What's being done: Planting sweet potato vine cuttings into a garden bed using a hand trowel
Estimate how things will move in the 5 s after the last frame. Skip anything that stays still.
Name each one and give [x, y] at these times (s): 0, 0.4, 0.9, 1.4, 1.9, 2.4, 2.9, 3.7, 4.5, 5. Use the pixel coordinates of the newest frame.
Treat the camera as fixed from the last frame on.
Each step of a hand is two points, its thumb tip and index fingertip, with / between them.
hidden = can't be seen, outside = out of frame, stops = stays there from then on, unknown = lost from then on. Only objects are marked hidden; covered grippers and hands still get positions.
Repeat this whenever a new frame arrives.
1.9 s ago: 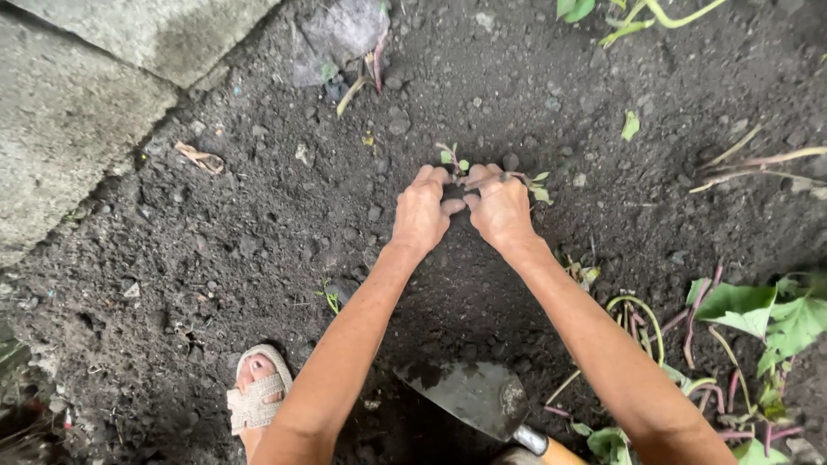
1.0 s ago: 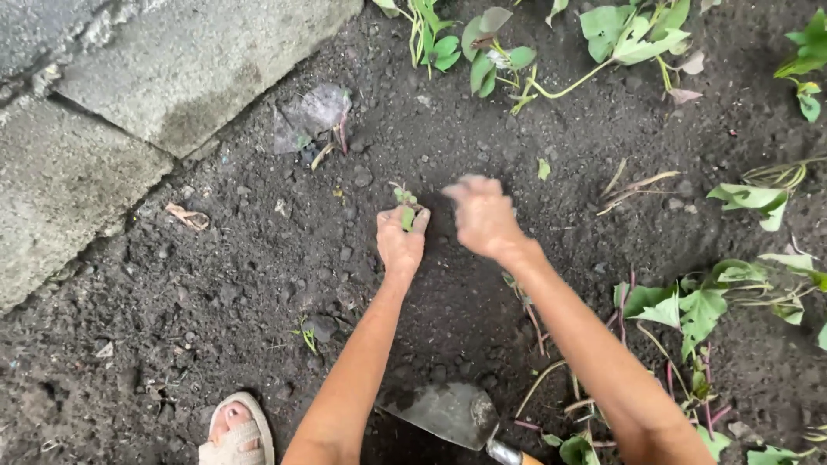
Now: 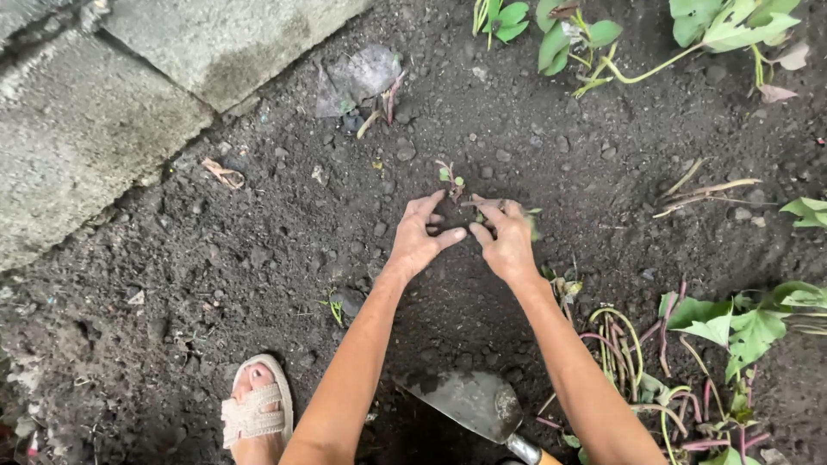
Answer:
small sprouting vine cuttings: [459, 191] [466, 191] [482, 195] stops
bunch of purple cuttings with small leaves: hidden hidden [568, 297] [568, 297] [608, 334] [681, 366] [670, 390] [668, 376] [669, 379] [659, 386]
pile of bare purple and green stems: [646, 375] [646, 375] [646, 375] [627, 377] [631, 415] [618, 413] stops
left hand: [462, 233]/[441, 194] [464, 224]/[452, 198] [447, 252]/[444, 221] [578, 340]/[554, 320] [585, 357]/[584, 341] [664, 423]/[649, 395] [707, 456]/[709, 444] [688, 432]/[690, 403] [674, 419]/[670, 414] [655, 431]/[655, 412]
right hand: [473, 224]/[478, 205] [468, 220]/[471, 201] [513, 369]/[510, 341] [612, 380]/[636, 369] [678, 439]/[673, 424] [720, 434]/[726, 437] outside outside [672, 426]/[674, 423] [646, 433]/[659, 423]

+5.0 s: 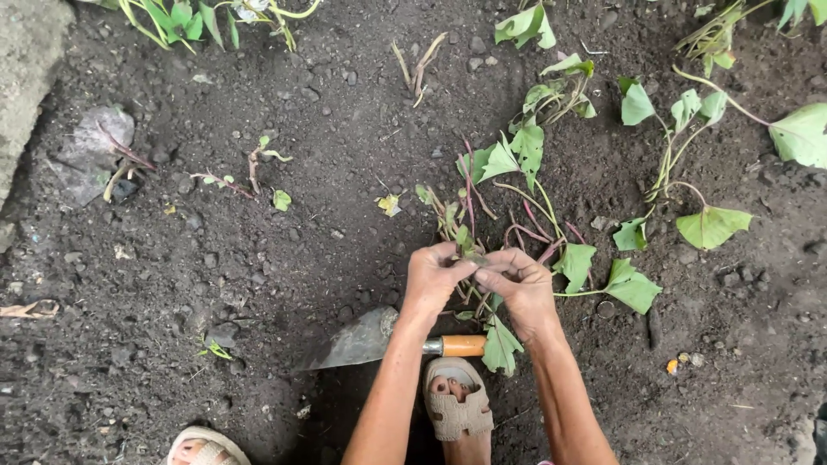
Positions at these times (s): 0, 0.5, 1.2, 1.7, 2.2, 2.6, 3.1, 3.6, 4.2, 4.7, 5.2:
bunch of purple cuttings with small leaves: [459, 230] [397, 220] [406, 218] [437, 219] [441, 210] [381, 192] [425, 196] [398, 182] [374, 184] [395, 180] [391, 177]
short green stems with folded leaves: [495, 164] [495, 164] [495, 164] [495, 164] [495, 164] [495, 164] [494, 187] hidden hidden hidden hidden
long green stems with large leaves: [601, 291] [601, 291] [601, 291] [601, 291] [601, 291] [601, 291] [601, 291] [601, 291] [583, 299] [576, 345] [551, 348]
left hand: [481, 264]/[477, 250] [429, 247]/[425, 242] [438, 245]/[435, 238] [463, 250]/[459, 242] [461, 252]/[459, 250] [421, 227]/[425, 220] [457, 234]/[451, 227] [438, 221]/[434, 209] [421, 213]/[417, 205] [434, 216]/[428, 203] [439, 218]/[438, 207]
right hand: [472, 270]/[480, 256] [486, 203]/[492, 194] [462, 198]/[471, 195] [457, 233]/[461, 229] [461, 232]/[463, 221] [503, 264]/[503, 256] [544, 235]/[550, 233] outside [612, 292]/[608, 267] [578, 338]/[581, 326] [553, 348]/[559, 339]

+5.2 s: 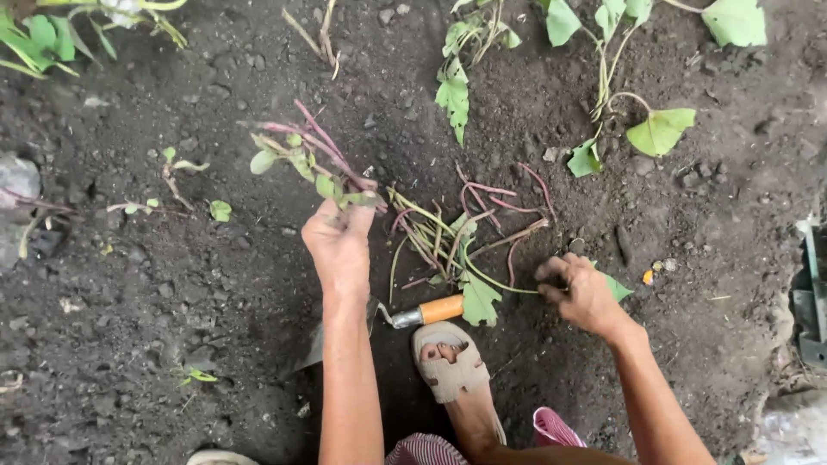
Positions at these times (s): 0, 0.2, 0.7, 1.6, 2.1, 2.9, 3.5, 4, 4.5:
bunch of purple cuttings with small leaves: [317, 161] [319, 165] [268, 171] [260, 179] [295, 163] [290, 174] [290, 169] [282, 166] [276, 172]
long green stems with large leaves: [534, 292] [515, 293] [525, 318] [522, 176] [591, 163] [561, 214] [584, 227] [565, 218] [580, 229]
left hand: [378, 193]/[375, 181] [379, 192]/[374, 181] [330, 190]/[325, 179] [324, 200]/[322, 191] [354, 195]/[352, 185] [349, 201]/[349, 192] [346, 198]/[345, 189] [344, 197]/[341, 187] [334, 202]/[332, 191]
right hand: [536, 291]/[541, 281] [514, 295]/[513, 279] [534, 329]/[533, 321] [524, 161]/[513, 160] [620, 136]/[606, 165] [544, 182]/[544, 188] [591, 197]/[583, 196] [567, 195]/[559, 189] [578, 187]/[570, 176]

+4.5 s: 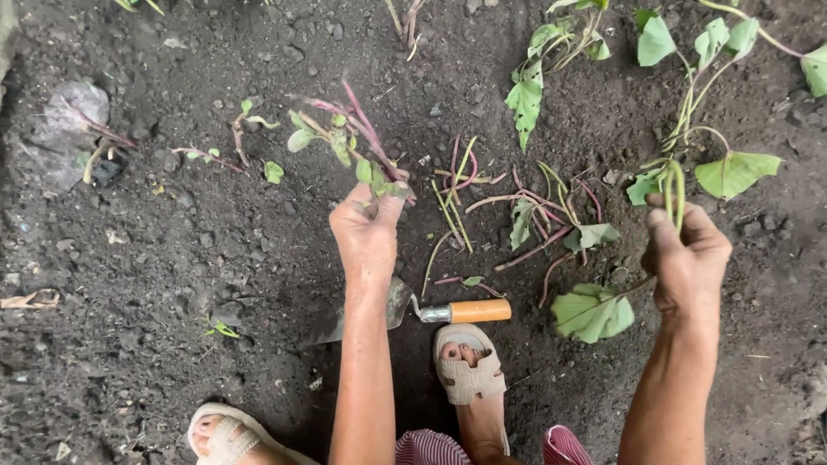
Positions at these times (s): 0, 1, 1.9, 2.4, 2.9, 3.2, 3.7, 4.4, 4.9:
bunch of purple cuttings with small leaves: [354, 142] [336, 139] [303, 168] [441, 135] [395, 134] [374, 141] [367, 145] [304, 156] [351, 140]
long green stems with large leaves: [650, 258] [540, 202] [457, 201] [615, 308] hidden hidden hidden hidden hidden
pile of bare purple and green stems: [510, 213] [510, 213] [510, 213] [510, 213] [510, 213] [510, 213] [450, 207] [440, 128] [440, 128]
curved purple stem piece: [549, 274] [549, 274] [549, 274] [549, 274] [549, 274] [549, 274] [549, 274] [478, 223] [492, 200]
left hand: [406, 183]/[402, 172] [388, 181]/[383, 172] [358, 209]/[353, 196] [470, 196]/[470, 177] [426, 196]/[422, 180] [409, 199]/[405, 188] [401, 199]/[398, 183] [355, 209]/[350, 200] [388, 201]/[387, 188]
right hand: [653, 215]/[646, 202] [511, 213]/[510, 192] [409, 190]/[407, 179] [648, 251]/[634, 236] [657, 235]/[706, 186] [561, 220]/[617, 193] [439, 244]/[439, 218] [487, 230]/[489, 212] [499, 238]/[500, 221]

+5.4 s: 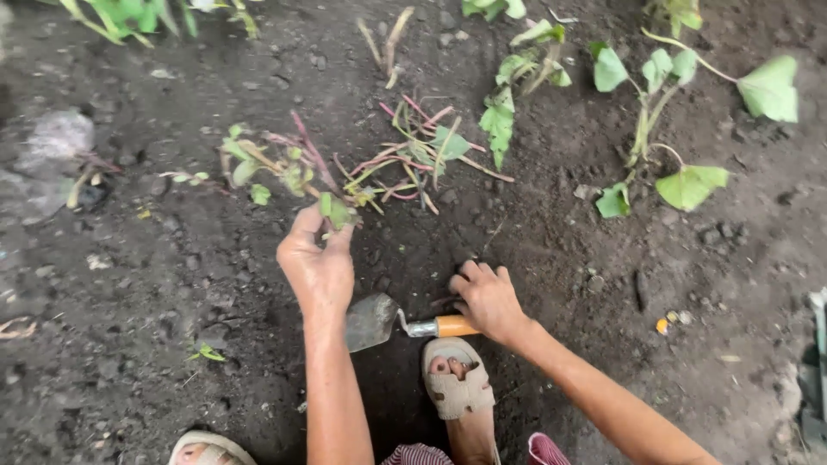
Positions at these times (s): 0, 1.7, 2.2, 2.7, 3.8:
hand trowel with orange handle: [403, 324] [403, 324] [410, 310] [283, 323] [92, 315]
bunch of purple cuttings with small leaves: [300, 174] outside hidden hidden outside
left hand: [350, 218]/[345, 207] outside unknown
right hand: [461, 307]/[461, 292] [450, 336]/[440, 311] [446, 333]/[439, 320] [356, 360]/[314, 318] [123, 376]/[91, 350]

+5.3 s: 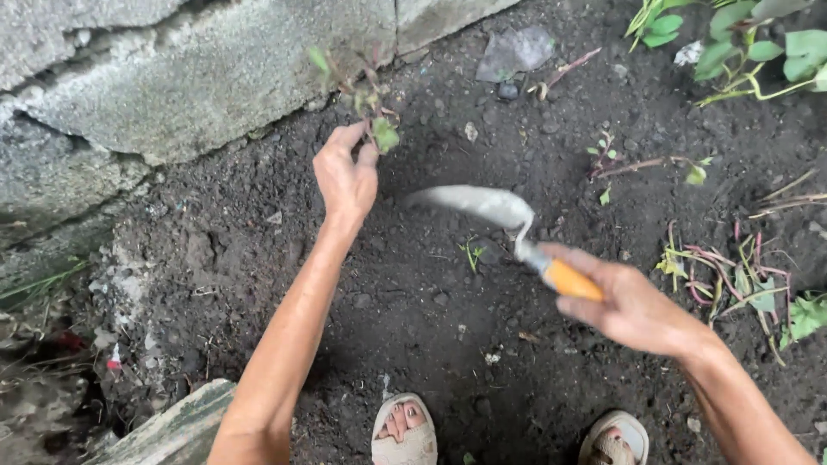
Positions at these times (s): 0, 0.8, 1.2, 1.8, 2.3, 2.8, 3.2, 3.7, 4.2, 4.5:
hand trowel with orange handle: [521, 235] [481, 326] stops
bunch of purple cuttings with small leaves: [363, 98] [444, 164] [471, 141] [455, 142] [459, 142] [449, 140] [434, 131] [441, 133] stops
dry curled brown leaf: [383, 109] [383, 109] [383, 109] [383, 109] [375, 109] [397, 143] stops
left hand: [375, 145]/[375, 123] [436, 200]/[441, 185] [446, 171]/[451, 161] [439, 161]/[438, 162] [414, 138]/[430, 99] [429, 170]/[428, 140] [447, 160]/[433, 150] [443, 157]/[436, 147] [437, 164]/[437, 149] [435, 164]/[436, 148]
right hand: [561, 311]/[535, 253] [453, 235]/[451, 212] [441, 159]/[448, 138] [448, 149]/[451, 138] [450, 147]/[456, 143] [444, 149]/[448, 143] [439, 145]/[441, 137] [478, 154]/[487, 128] [440, 235]/[456, 190] [464, 178]/[471, 146]

